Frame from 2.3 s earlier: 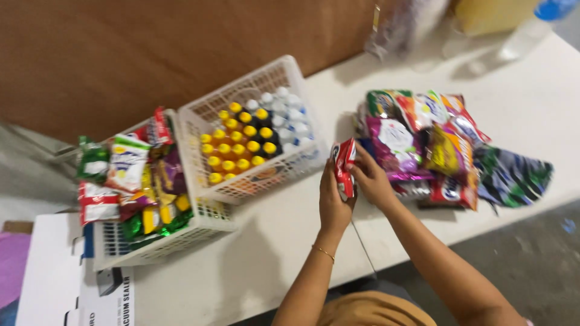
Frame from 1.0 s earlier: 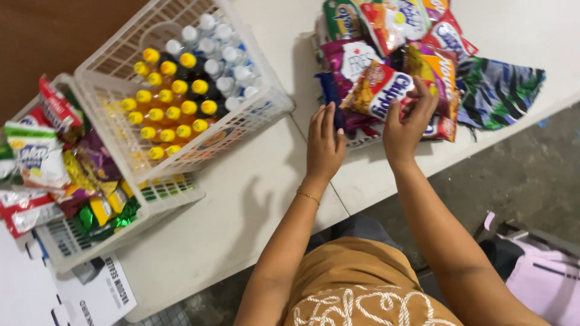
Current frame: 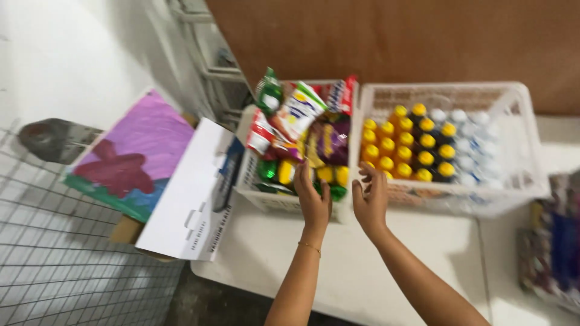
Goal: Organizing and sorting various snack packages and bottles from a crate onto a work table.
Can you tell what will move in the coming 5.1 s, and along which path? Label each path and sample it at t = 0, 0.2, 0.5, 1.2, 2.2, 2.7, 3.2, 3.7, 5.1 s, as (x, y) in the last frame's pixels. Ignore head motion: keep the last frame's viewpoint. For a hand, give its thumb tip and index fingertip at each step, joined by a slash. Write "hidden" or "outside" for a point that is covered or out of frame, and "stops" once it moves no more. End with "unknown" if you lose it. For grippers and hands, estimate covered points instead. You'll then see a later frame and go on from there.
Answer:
red and white snack bag: (260, 133) (260, 133) (260, 133) (261, 130) (370, 163) (534, 216) outside outside hidden
left hand: (323, 179)/(308, 160) (293, 170)/(275, 154) (271, 156)/(250, 144) (260, 149)/(253, 140) (356, 173)/(348, 163) (501, 223)/(488, 206) outside outside (318, 157)/(316, 165)
right hand: (355, 182)/(361, 165) (320, 170)/(322, 153) (282, 156)/(286, 140) (266, 155)/(265, 138) (383, 174)/(400, 151) (547, 229)/outside outside outside (350, 159)/(348, 144)

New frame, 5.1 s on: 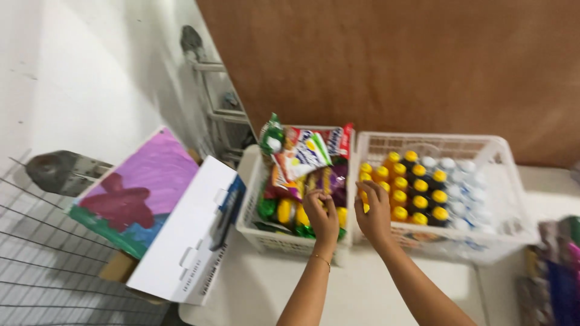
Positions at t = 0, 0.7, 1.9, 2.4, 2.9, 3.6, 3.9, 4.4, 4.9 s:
white Clover Chips bag: (303, 157) (304, 156) (357, 175) (517, 224) outside outside outside outside outside
left hand: (328, 194)/(326, 201) (285, 171)/(276, 166) (341, 185)/(325, 170) (497, 232)/(468, 205) outside outside outside (531, 242)/(525, 242) (371, 205)/(370, 206)
right hand: (358, 198)/(357, 182) (317, 168)/(321, 152) (376, 193)/(381, 186) (541, 246)/(554, 245) outside outside outside outside (406, 210)/(414, 191)

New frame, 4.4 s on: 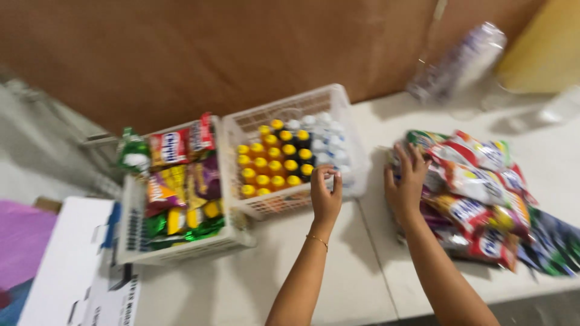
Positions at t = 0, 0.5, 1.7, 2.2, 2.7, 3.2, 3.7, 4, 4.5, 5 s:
green Chicharron bag: (133, 151) (133, 151) (129, 153) (130, 161) (166, 164) (307, 176) (430, 188) (402, 183) (380, 184) (383, 184)
left hand: (339, 172)/(335, 173) (215, 189)/(216, 190) (156, 183)/(141, 170) (163, 182)/(126, 172) (193, 186)/(166, 173) (316, 204)/(296, 180) (411, 222)/(405, 189) (407, 208)/(401, 189) (379, 203)/(364, 189) (383, 206)/(373, 192)
right hand: (385, 168)/(394, 145) (259, 180)/(254, 161) (152, 171)/(152, 146) (161, 168)/(155, 163) (202, 179)/(194, 169) (344, 187)/(331, 174) (428, 202)/(442, 179) (410, 210)/(410, 187) (383, 216)/(378, 202) (392, 219)/(385, 207)

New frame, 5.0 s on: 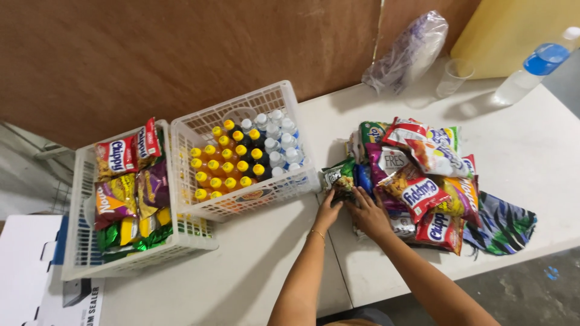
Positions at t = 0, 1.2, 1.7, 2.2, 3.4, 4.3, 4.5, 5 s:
green Chicharron bag: (339, 178) hidden hidden hidden (335, 198) stops
maroon and orange Nova bag: (115, 199) (115, 199) (116, 196) (128, 195) (182, 201) (358, 214) (363, 218) (363, 203)
shiny green snack bag: (109, 236) (109, 236) (109, 236) hidden (143, 262) (325, 256) (341, 257) (360, 253)
left hand: (344, 199)/(335, 186) (106, 206)/(82, 204) (121, 198)/(101, 199) (131, 199)/(121, 211) (128, 220)/(128, 227) (304, 219)/(309, 231) (313, 227)/(321, 241) (333, 232)/(344, 240)
right hand: (352, 213)/(343, 201) (138, 211)/(121, 188) (128, 219)/(112, 191) (137, 207)/(116, 192) (192, 221)/(168, 192) (357, 238)/(365, 204) (363, 242)/(374, 217) (366, 222)/(374, 202)

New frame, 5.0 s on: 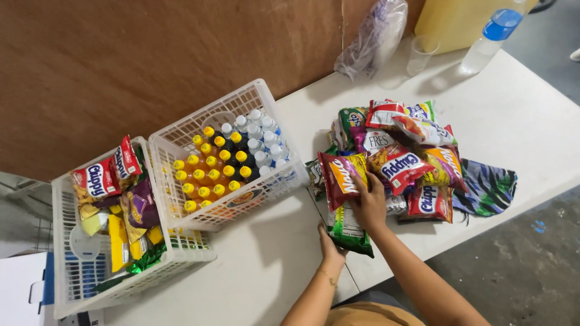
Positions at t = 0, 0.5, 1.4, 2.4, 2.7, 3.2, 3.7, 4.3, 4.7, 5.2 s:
maroon and orange Nova bag: (343, 178) (357, 126) (307, 114) stops
shiny green snack bag: (349, 228) (335, 172) (321, 151) (326, 158) stops
purple and gold snack bag: (140, 206) (140, 206) (140, 206) (140, 206) (140, 206) (156, 199) (145, 197) (137, 206) (207, 194) (313, 171)
left hand: (319, 211)/(332, 218) (311, 188)/(322, 185) (294, 187)/(299, 187) (109, 238)/(121, 231) (119, 232)/(102, 231) (145, 239)/(131, 230) (125, 242)/(118, 236) (128, 242)/(118, 243) (176, 212)/(190, 203) (319, 192)/(298, 184)
right hand: (348, 196)/(352, 174) (354, 150)/(370, 127) (329, 152)/(325, 136) (165, 210)/(148, 193) (137, 227)/(119, 208) (148, 233)/(130, 209) (138, 226)/(128, 214) (151, 221)/(130, 214) (218, 213)/(199, 206) (323, 200)/(314, 180)

